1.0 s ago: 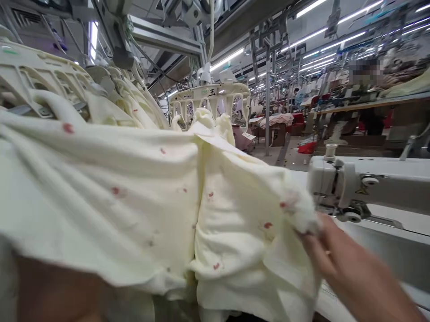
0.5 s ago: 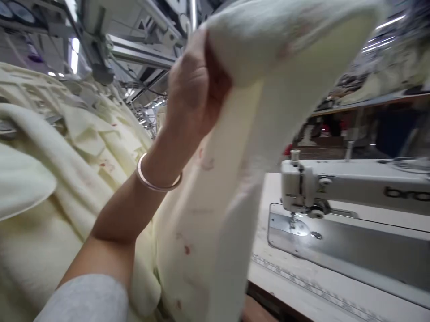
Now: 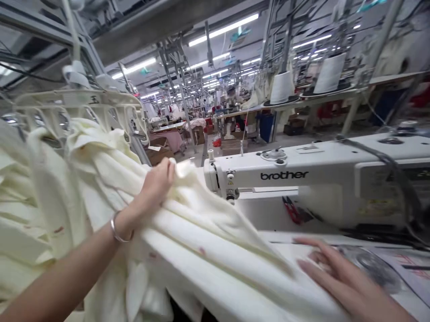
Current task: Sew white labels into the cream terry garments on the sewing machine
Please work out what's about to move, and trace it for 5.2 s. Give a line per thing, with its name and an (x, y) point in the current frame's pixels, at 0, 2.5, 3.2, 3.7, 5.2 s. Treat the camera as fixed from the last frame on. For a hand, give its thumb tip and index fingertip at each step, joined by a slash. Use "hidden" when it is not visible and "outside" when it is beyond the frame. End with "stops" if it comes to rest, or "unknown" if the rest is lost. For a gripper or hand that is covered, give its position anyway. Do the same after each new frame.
cream terry garment with pink print: (181, 237) (132, 191) (132, 191) (163, 204) (170, 206)
small white printed label: hidden (214, 229) (214, 225) (215, 212) (223, 225)
left hand: (168, 163)/(170, 167) (212, 230)/(207, 235) (216, 217)/(210, 226) (210, 207)/(210, 211) (221, 220)/(219, 225)
right hand: (299, 256)/(287, 244) (222, 226)/(216, 224) (216, 219)/(222, 232) (228, 245)/(223, 234) (229, 239)/(226, 226)

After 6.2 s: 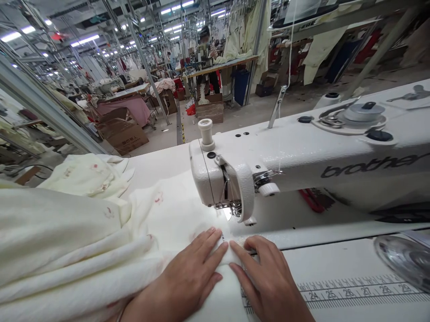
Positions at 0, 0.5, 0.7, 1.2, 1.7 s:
cream terry garment with pink print: (128, 246) (126, 242) (126, 235) stops
small white printed label: (224, 237) (224, 236) (221, 226) (217, 216) (217, 215)
left hand: (218, 273)/(228, 245) (218, 274)/(229, 246) (215, 262)/(225, 236) (210, 250)/(220, 229) (209, 247)/(218, 226)
right hand: (239, 262)/(232, 243) (247, 233)/(235, 229) unknown

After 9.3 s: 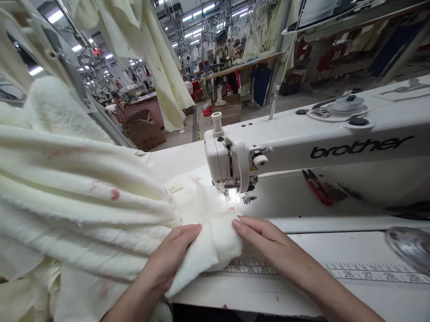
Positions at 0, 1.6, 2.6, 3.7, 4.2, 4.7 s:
cream terry garment with pink print: (131, 215) (127, 217) (136, 223) (137, 225) (113, 209) (113, 209)
right hand: (230, 218)/(231, 245) (241, 234)/(249, 244) (288, 293)/(262, 284) (286, 305)/(252, 290) unknown

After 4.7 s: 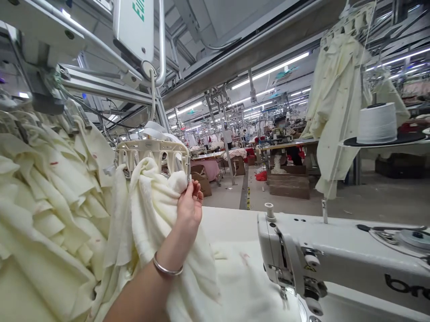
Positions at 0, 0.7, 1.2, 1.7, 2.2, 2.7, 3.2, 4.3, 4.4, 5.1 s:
cream terry garment with pink print: (178, 246) (178, 246) (178, 246) (192, 258) (196, 264) (198, 265) (196, 265) (199, 261) stops
small white printed label: (190, 180) outside (269, 313) (266, 296) outside outside outside outside stops
left hand: (192, 181)/(193, 180) outside (264, 306)/(261, 316) (258, 286)/(264, 295) outside outside (271, 321)/(282, 314) outside stops

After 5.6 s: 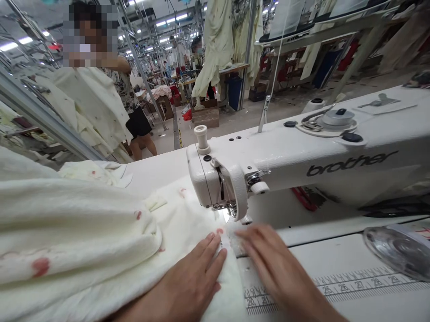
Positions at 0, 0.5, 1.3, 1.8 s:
cream terry garment with pink print: (124, 246) (125, 239) (126, 233) (129, 228)
small white printed label: (223, 242) (216, 223) (215, 217) (216, 215)
left hand: (215, 279)/(227, 251) (211, 257)/(218, 230) (210, 249)/(216, 228) (209, 236)/(212, 224)

